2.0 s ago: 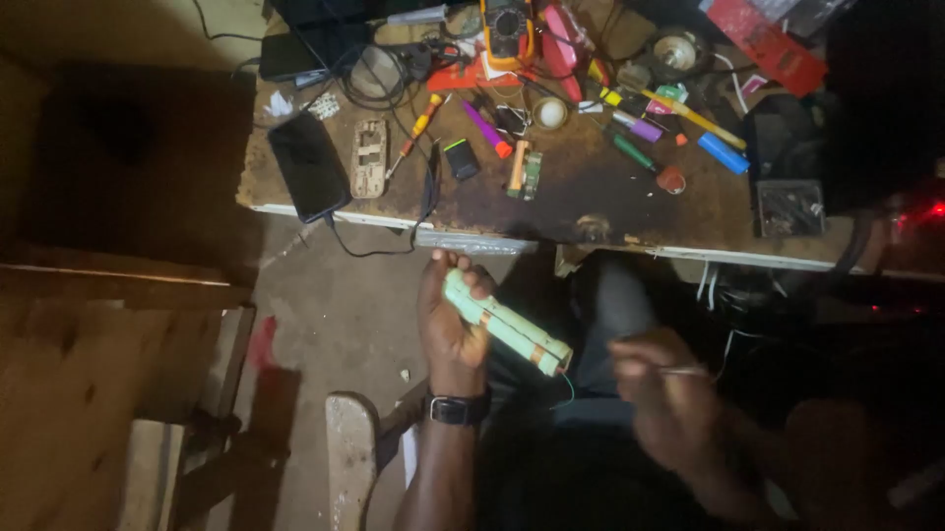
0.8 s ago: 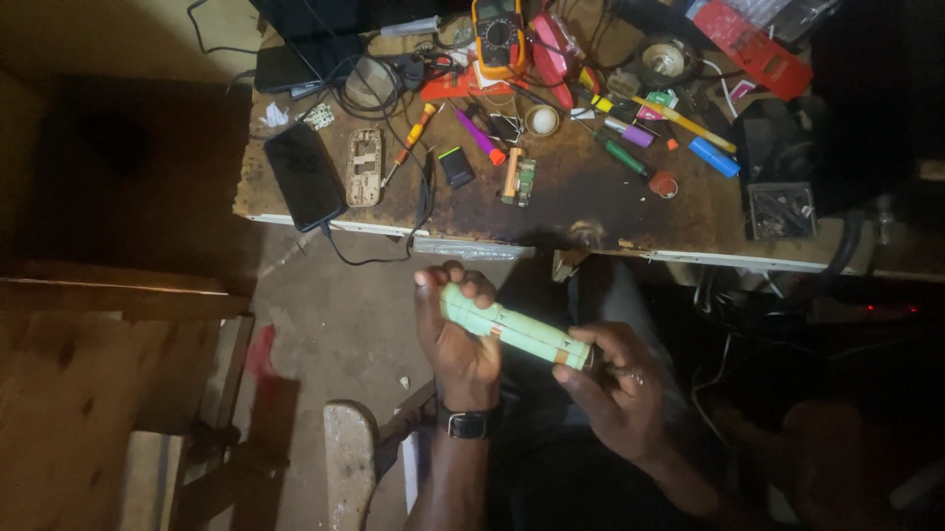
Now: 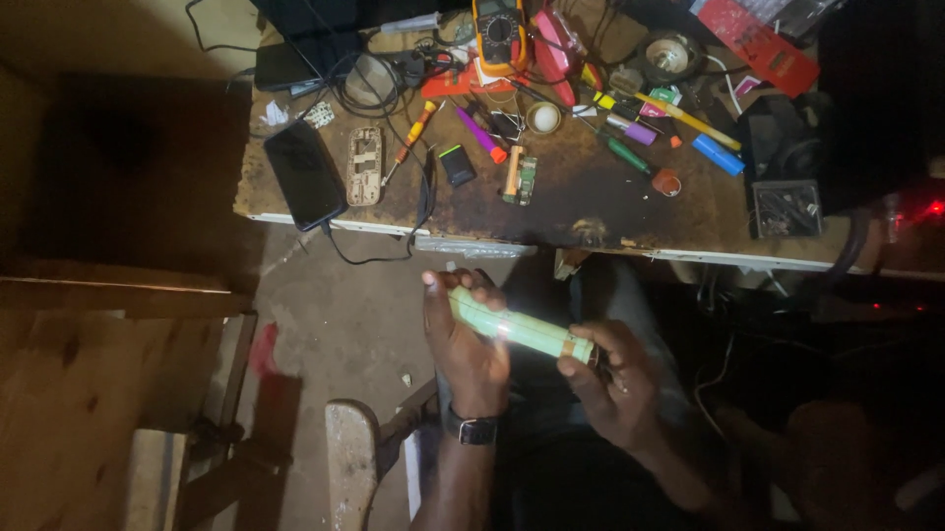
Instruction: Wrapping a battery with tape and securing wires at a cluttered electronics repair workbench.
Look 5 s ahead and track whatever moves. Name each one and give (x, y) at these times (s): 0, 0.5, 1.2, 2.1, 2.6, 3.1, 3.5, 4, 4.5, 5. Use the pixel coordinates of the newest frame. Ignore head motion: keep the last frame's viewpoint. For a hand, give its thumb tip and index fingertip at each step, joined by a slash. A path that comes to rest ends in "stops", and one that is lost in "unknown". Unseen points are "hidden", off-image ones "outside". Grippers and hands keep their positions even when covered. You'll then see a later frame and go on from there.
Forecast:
light green cylindrical battery assembly with wires: (521, 327) (542, 312) (547, 326) (537, 348) (543, 352) (546, 357) (553, 350) (562, 342) (576, 338) (576, 343)
thin metal pry tool: (616, 381) (658, 341) (646, 315) (651, 350) (648, 347) (636, 361) (635, 353) (632, 344) (635, 341) (637, 350)
left hand: (431, 281)/(453, 285) (435, 292)/(480, 262) (540, 358)/(529, 315) (534, 380)/(529, 338) (542, 383)/(534, 338) (547, 384)/(536, 343) (560, 385)/(549, 345) (544, 373)/(556, 336) (549, 344)/(559, 342) (537, 346)/(552, 348)
right hand: (570, 364)/(575, 334) (598, 340)/(601, 312) (592, 335)/(596, 302) (604, 345)/(592, 326) (605, 358)/(602, 339) (604, 369)/(593, 345) (599, 365)/(597, 326) (605, 347)/(609, 319) (607, 339)/(612, 319) (608, 360)/(612, 330)

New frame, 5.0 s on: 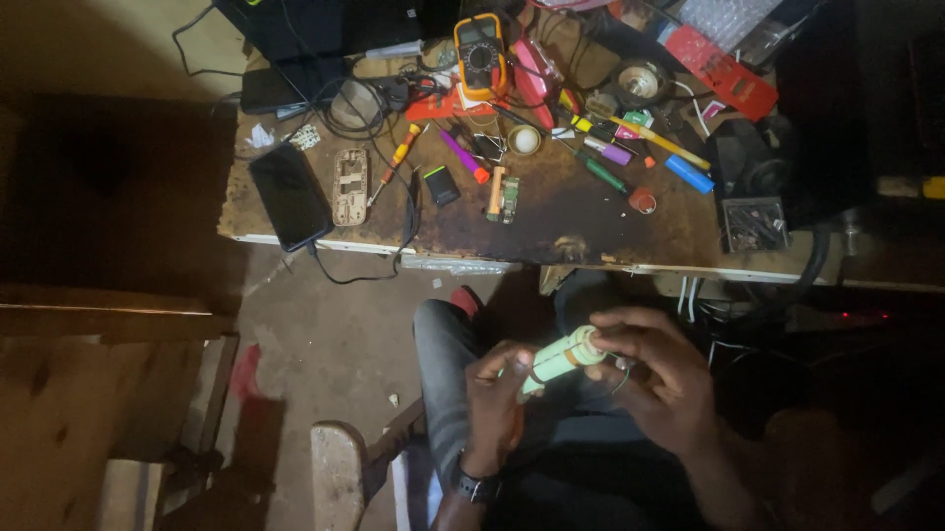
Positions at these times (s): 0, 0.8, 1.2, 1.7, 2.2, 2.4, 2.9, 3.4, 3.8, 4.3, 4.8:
thin metal pry tool: (620, 363) (632, 394) (625, 399) (622, 407) (619, 432) (622, 441) (625, 452) (634, 452) (656, 458) (650, 445) (644, 441)
right hand: (593, 373)/(596, 343) (611, 384)/(608, 355) (612, 380)/(604, 361) (612, 381)/(604, 364) (615, 385)/(606, 366) (612, 384)/(603, 368) (607, 392)/(602, 368) (599, 388)/(609, 366) (614, 379)/(616, 366) (618, 374)/(614, 362) (619, 372)/(619, 360)

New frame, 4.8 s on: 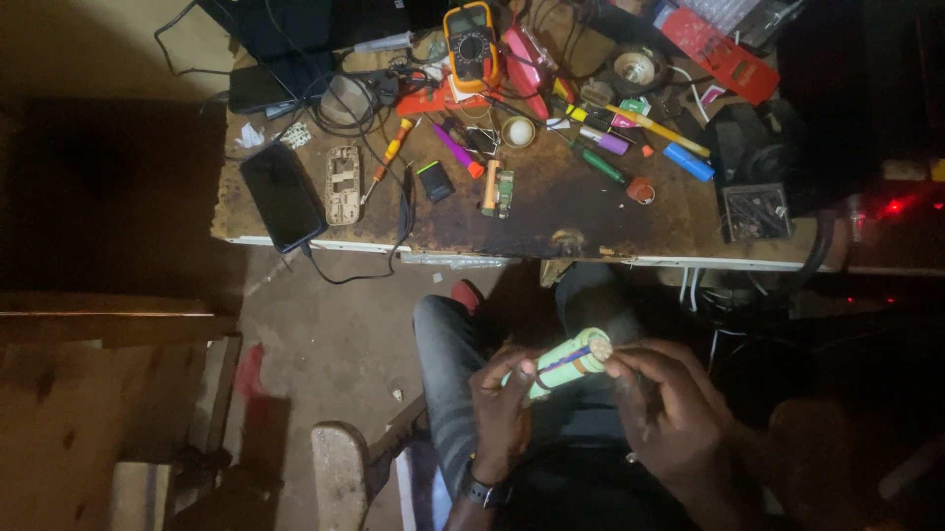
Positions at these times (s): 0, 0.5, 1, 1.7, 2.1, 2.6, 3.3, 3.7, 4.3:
light green cylindrical battery assembly with wires: (564, 361) (560, 361) (558, 358) (549, 361) (536, 378) (472, 480) outside (402, 523) (362, 525)
thin metal pry tool: (642, 438) (652, 434) (660, 400) (653, 382) (634, 351) (582, 460) (509, 529) (521, 522) outside
left hand: (528, 366)/(542, 364) (521, 366)/(537, 360) (522, 365)/(536, 362) (513, 367)/(527, 356) (502, 381)/(517, 370) (487, 500)/(466, 441) outside/(403, 488) outside/(395, 476) (395, 530)/(358, 484)
right hand: (616, 369)/(616, 356) (610, 364)/(611, 352) (611, 358)/(607, 345) (597, 362)/(594, 347) (585, 372)/(588, 364) (524, 490)/(525, 469) outside (463, 526)/(464, 520) outside/(401, 520)

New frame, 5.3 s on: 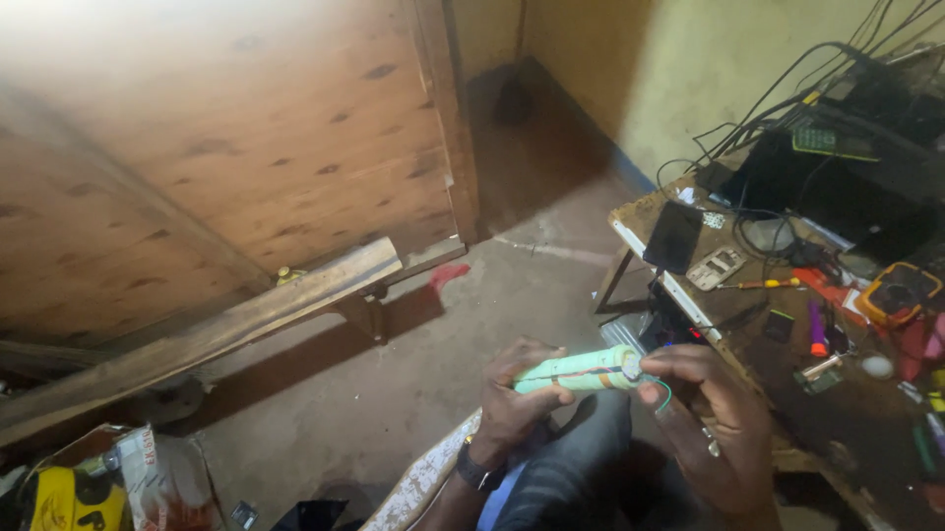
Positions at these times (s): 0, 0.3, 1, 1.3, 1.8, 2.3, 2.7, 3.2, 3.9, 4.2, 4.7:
light green cylindrical battery assembly with wires: (579, 372) (582, 372) (612, 365) (626, 368) (622, 364) (610, 362) (608, 366) (621, 384) (643, 405) stops
thin metal pry tool: (707, 437) (712, 430) (742, 420) (764, 426) (748, 422) (710, 426) (700, 441) (711, 486) (743, 482) (736, 483) (796, 486)
left hand: (576, 396)/(564, 353) (577, 395)/(568, 353) (605, 393)/(594, 347) (618, 393)/(606, 350) (613, 389)/(605, 352) (603, 386)/(596, 348) (599, 391)/(593, 349) (598, 406)/(605, 363) (621, 423)/(634, 387) (620, 425)/(633, 388) (615, 423)/(627, 386)
right hand: (649, 388)/(642, 369) (653, 379)/(646, 365) (689, 374)/(685, 377) (702, 381)/(699, 383) (692, 379)/(689, 364) (684, 386)/(670, 373) (681, 392)/(672, 376) (665, 421)/(677, 406) (679, 441)/(677, 381) (673, 438)/(679, 379) (724, 428)/(696, 395)

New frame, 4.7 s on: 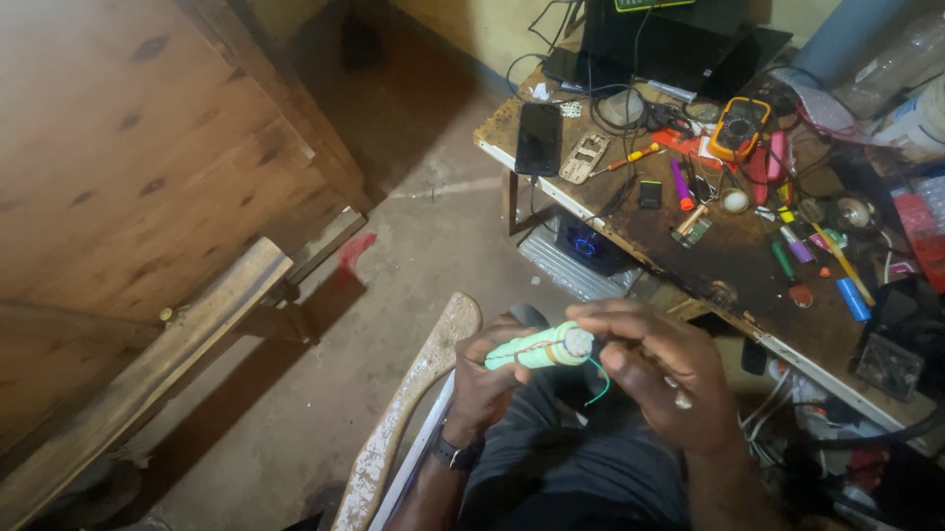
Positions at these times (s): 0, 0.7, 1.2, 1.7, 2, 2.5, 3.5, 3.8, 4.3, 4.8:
light green cylindrical battery assembly with wires: (540, 350) (531, 326) (529, 321) (532, 320) (532, 320) (532, 323) (533, 324) (533, 324) (535, 323) (544, 323)
thin metal pry tool: (675, 389) (680, 354) (711, 374) (701, 378) (696, 386) (676, 391) (702, 397) (691, 395) (705, 409) (681, 394)
left hand: (525, 376)/(534, 337) (520, 353)/(523, 320) (521, 346)/(520, 317) (525, 350)/(522, 314) (524, 349)/(521, 314) (523, 355)/(520, 318) (528, 355)/(521, 319) (528, 353)/(521, 319) (527, 350)/(519, 316) (541, 350)/(522, 310)
right hand: (605, 353)/(580, 328) (707, 358)/(666, 335) (729, 390)/(717, 367) (684, 378)/(675, 356) (684, 385)/(672, 366) (670, 400)/(660, 375) (696, 396)/(688, 372) (686, 399)/(679, 373) (709, 411)/(701, 394) (676, 397)/(662, 377)

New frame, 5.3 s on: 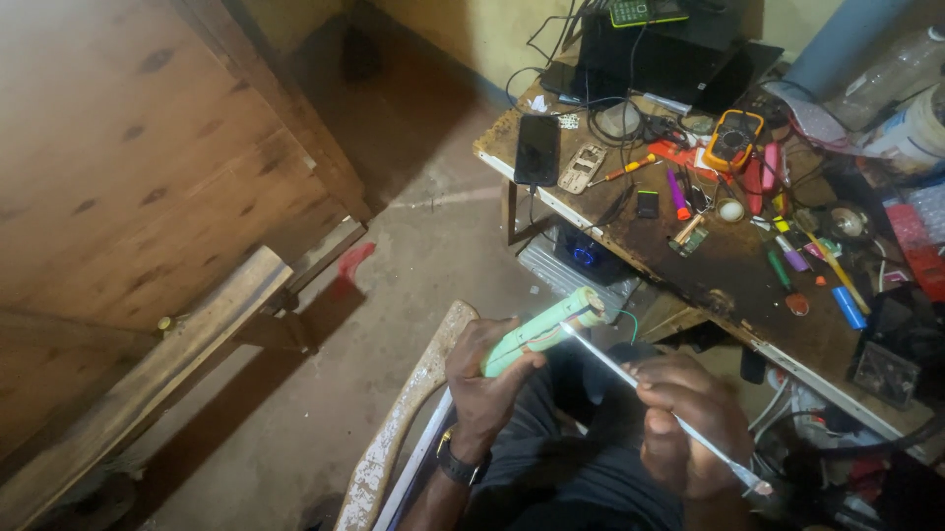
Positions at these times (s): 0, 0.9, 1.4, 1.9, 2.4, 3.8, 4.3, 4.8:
thin metal pry tool: (664, 407) (663, 399) (644, 403) (605, 409) (581, 411) (603, 413) (600, 410) (610, 417)
left hand: (541, 359)/(519, 320) (544, 350)/(516, 319) stops
right hand: (659, 420)/(647, 392) (662, 409)/(645, 379) (640, 414)/(627, 387) (592, 419)/(589, 396) (572, 426)/(565, 397) (602, 432)/(588, 404) (594, 427)/(583, 403) (607, 435)/(592, 411)

